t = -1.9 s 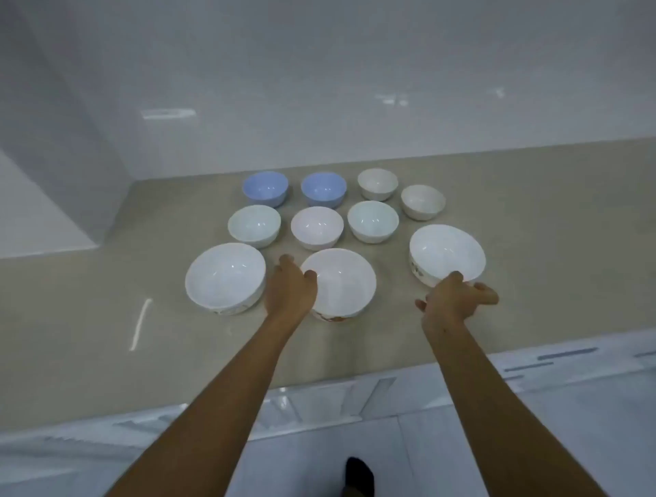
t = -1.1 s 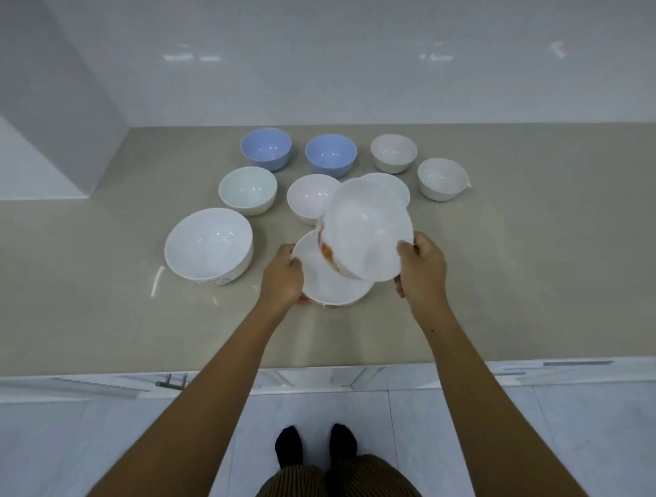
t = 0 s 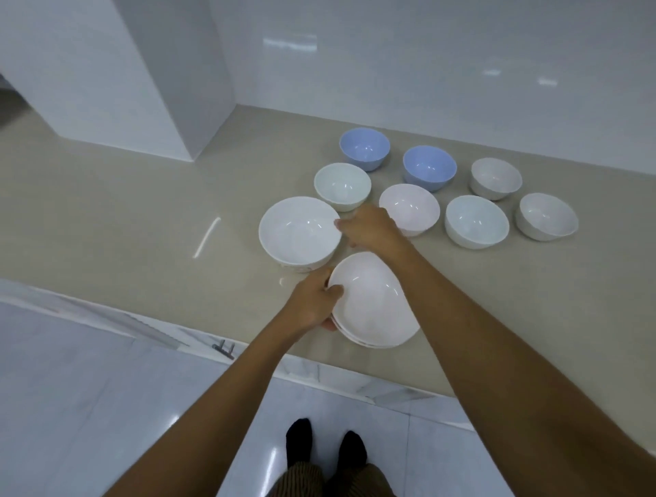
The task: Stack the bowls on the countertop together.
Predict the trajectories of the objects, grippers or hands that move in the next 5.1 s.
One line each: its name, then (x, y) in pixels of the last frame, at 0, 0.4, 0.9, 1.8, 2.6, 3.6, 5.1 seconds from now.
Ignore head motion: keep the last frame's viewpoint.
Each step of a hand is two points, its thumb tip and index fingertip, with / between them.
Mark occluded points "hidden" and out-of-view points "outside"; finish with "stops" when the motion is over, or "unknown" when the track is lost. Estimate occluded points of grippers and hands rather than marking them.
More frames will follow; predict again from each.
large white bowl with bear print: (373, 307) (373, 306) (361, 286) (277, 231) (277, 225) stops
large white printed bowl: (374, 298) (374, 297) (363, 278) (276, 222) (278, 217) stops
large white printed bowl: (299, 233) (322, 189) (364, 268) (276, 214) (279, 209) stops
pale pink bowl: (410, 209) (410, 209) (410, 209) (410, 209) (410, 206) (409, 224) (393, 225)
pale bluish-white bowl: (476, 221) (476, 221) (476, 221) (476, 221) (476, 220) (406, 218) (390, 223)
pale greenish-white bowl: (342, 185) (342, 185) (342, 185) (342, 185) (342, 185) (342, 185) (393, 210)
left hand: (338, 285)/(346, 270) (336, 280)/(344, 271) (310, 237)/(337, 254) (240, 199)/(245, 208) (392, 211)/(368, 214) (384, 215)/(390, 216) (368, 203)/(374, 215)
right hand: (341, 224)/(347, 234) (372, 207)/(370, 218) (411, 259)/(403, 262) (317, 205)/(316, 226) (490, 235)/(504, 249) (442, 212)/(440, 217) (428, 202)/(423, 207)

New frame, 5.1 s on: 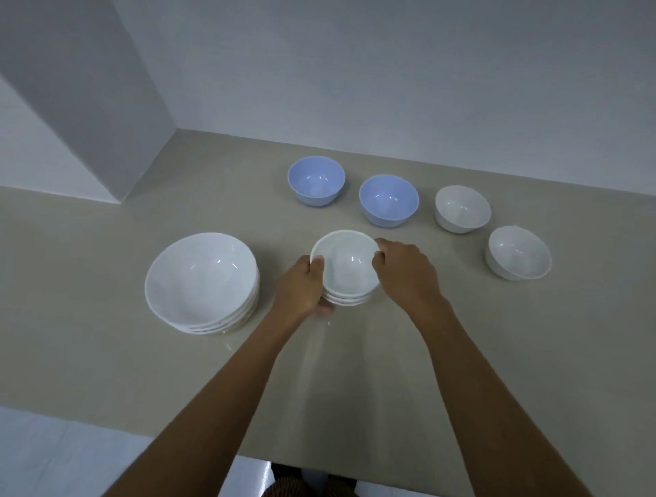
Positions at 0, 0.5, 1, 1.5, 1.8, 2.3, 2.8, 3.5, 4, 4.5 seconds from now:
pale pink bowl: (346, 281) (342, 271) (344, 269) (345, 268) (344, 268) (341, 274) (342, 274) (275, 240) (196, 287) (193, 294)
pale bluish-white bowl: (346, 273) (341, 264) (344, 263) (345, 261) (345, 261) (342, 267) (343, 267) (276, 229) (197, 277) (194, 286)
pale greenish-white bowl: (345, 263) (341, 257) (345, 256) (346, 255) (346, 255) (342, 260) (343, 259) (277, 217) (204, 267) (201, 276)
blue bowl: (388, 200) (388, 199) (330, 153) (321, 177) (355, 151) (345, 242) (347, 244) (279, 191) (206, 244) (206, 254)
blue bowl: (316, 180) (316, 180) (316, 180) (320, 188) (350, 160) (344, 250) (345, 251) (278, 202) (206, 254) (205, 264)
left hand: (318, 256)/(326, 266) (309, 246)/(318, 245) (306, 239)/(320, 250) (307, 240)/(322, 253) (310, 241)/(321, 252) (300, 225)/(324, 247) (313, 226)/(318, 236) (220, 176)/(231, 186) (156, 233)/(172, 240) (152, 243)/(165, 258)
right hand: (386, 251)/(381, 255) (396, 217)/(395, 220) (360, 172)/(348, 165) (353, 186)/(349, 189) (389, 170)/(378, 170) (385, 244)/(380, 244) (383, 241)/(373, 255) (319, 197)/(304, 211) (244, 244)/(239, 250) (242, 262)/(239, 264)

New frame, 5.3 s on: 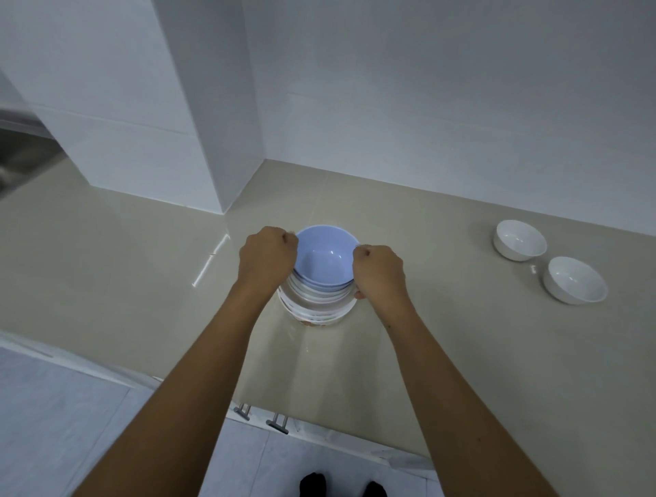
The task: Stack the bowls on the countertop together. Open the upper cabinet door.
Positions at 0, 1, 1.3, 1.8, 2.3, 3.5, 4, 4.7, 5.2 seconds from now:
large white bowl with bear print: (317, 303) (399, 296) (425, 289) (424, 289) (426, 290) (427, 289) (421, 287) hidden hidden
large white printed bowl: (317, 297) (402, 289) (428, 283) (426, 283) (429, 283) (429, 282) (425, 281) hidden hidden
large white printed bowl: (317, 290) (404, 281) (430, 275) (429, 275) (431, 276) (430, 276) (426, 274) hidden hidden
pale pink bowl: (321, 284) (411, 271) (437, 266) (434, 265) (435, 266) (436, 266) (432, 265) hidden hidden
pale bluish-white bowl: (322, 278) (413, 266) (438, 260) (435, 260) (436, 261) (437, 260) (434, 260) hidden hidden
pale greenish-white bowl: (323, 272) (413, 260) (439, 255) (436, 254) (437, 255) (437, 255) (435, 254) hidden hidden
blue bowl: (326, 255) (423, 246) (451, 241) (444, 240) (444, 241) (446, 242) (443, 242) (562, 212) hidden
blue bowl: (325, 262) (417, 253) (443, 248) (438, 247) (438, 248) (439, 250) (437, 249) hidden hidden
small white bowl: (574, 281) (574, 281) (574, 281) (590, 276) (525, 235) (449, 234) (436, 237) (568, 193) hidden
small white bowl: (520, 240) (520, 240) (520, 240) (520, 240) (520, 240) (444, 241) (433, 242) hidden hidden
left hand: (279, 235)/(282, 258) (387, 246)/(401, 248) (409, 242)/(413, 242) (406, 243)/(409, 242) (407, 241)/(411, 240) (403, 238)/(409, 239) (398, 239)/(402, 241) unknown
right hand: (368, 248)/(361, 270) (469, 276)/(439, 274) (549, 294)/(543, 302) (575, 293)/(585, 294) (534, 257)/(530, 252) (495, 228)/(490, 237) (491, 255)/(461, 276) unknown

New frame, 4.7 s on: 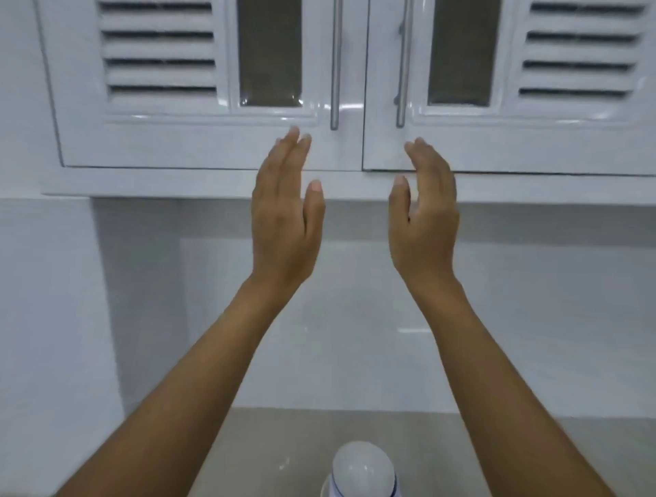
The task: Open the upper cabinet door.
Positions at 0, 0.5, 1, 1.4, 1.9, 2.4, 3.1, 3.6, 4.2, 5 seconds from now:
white louvered cabinet door with glass pane: (518, 61) outside outside hidden hidden hidden hidden outside stops
white louvered cabinet door with glass pane: (205, 61) (205, 61) (205, 61) (205, 61) (205, 61) (205, 61) (205, 61) (205, 61) (205, 61) outside
left hand: (308, 179)/(298, 139) (335, 143)/(298, 89) (328, 152)/(294, 101) (471, 149)/(473, 95) outside outside outside outside (314, 133)/(284, 81) (334, 156)/(273, 68)
right hand: (406, 179)/(413, 148) (392, 97)/(423, 49) (428, 72)/(453, 20) outside unknown

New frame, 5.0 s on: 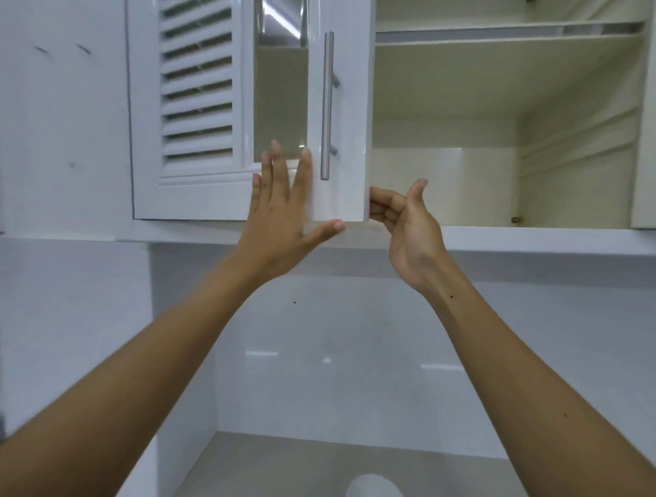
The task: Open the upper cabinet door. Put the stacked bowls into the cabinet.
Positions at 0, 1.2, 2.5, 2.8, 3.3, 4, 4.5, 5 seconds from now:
large white bowl with bear print: hidden hidden hidden outside outside outside outside (329, 337)
large white printed bowl: hidden hidden hidden outside outside outside outside (333, 309)
large white printed bowl: hidden hidden hidden outside outside outside outside (334, 289)
pale pink bowl: hidden hidden hidden hidden outside outside outside (324, 280)
pale bluish-white bowl: hidden hidden hidden hidden outside outside (364, 496) (326, 271)
pale greenish-white bowl: hidden hidden hidden outside outside outside (365, 481) (335, 256)
blue bowl: hidden hidden hidden outside outside outside (367, 458) (338, 229)
blue bowl: hidden hidden hidden outside outside outside (366, 468) (336, 242)
small white bowl: hidden hidden hidden outside outside outside (368, 444) (340, 214)
small white bowl: hidden hidden hidden hidden hidden outside (368, 452) hidden
white louvered cabinet door with glass pane: (246, 102) outside (102, 93) stops
left hand: (347, 219)/(301, 151) outside outside (195, 335)/(213, 329) (323, 462)/(325, 458) outside (309, 469)/(328, 475) (268, 267)/(294, 287)
right hand: (421, 179)/(358, 193) outside (95, 271)/(95, 261) (289, 364)/(284, 353) (416, 483)/(416, 476) outside (400, 485)/(387, 479) (386, 285)/(373, 272)

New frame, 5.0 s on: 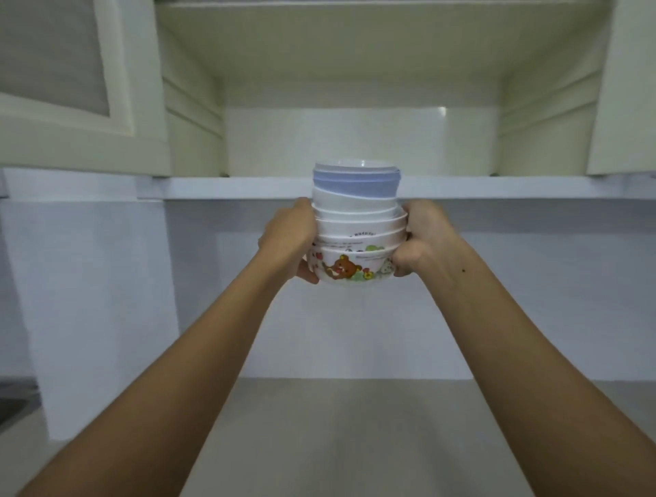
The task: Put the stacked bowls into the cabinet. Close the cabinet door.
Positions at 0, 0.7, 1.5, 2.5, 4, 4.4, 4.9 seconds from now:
large white bowl with bear print: (354, 263) (361, 143) (359, 163) stops
large white printed bowl: (356, 242) (363, 114) (360, 141) stops
large white printed bowl: (357, 225) (364, 98) (360, 130) (362, 136) stops
pale greenish-white bowl: (355, 200) (364, 82) (359, 118) (362, 125) stops
blue bowl: (357, 176) (367, 54) (360, 101) (363, 109) stops
blue bowl: (356, 188) (366, 67) (360, 109) (362, 116) stops
white louvered cabinet door with glass pane: (627, 87) (627, 87) (627, 87) (627, 87) outside outside outside
left hand: (301, 210)/(319, 228) (328, 110)/(343, 126) (327, 139)/(340, 153) (340, 112)/(345, 113) outside outside (530, 78)/(561, 83)
right hand: (397, 222)/(386, 212) (412, 107)/(396, 110) (388, 137)/(384, 141) (417, 113)/(408, 112) outside outside outside

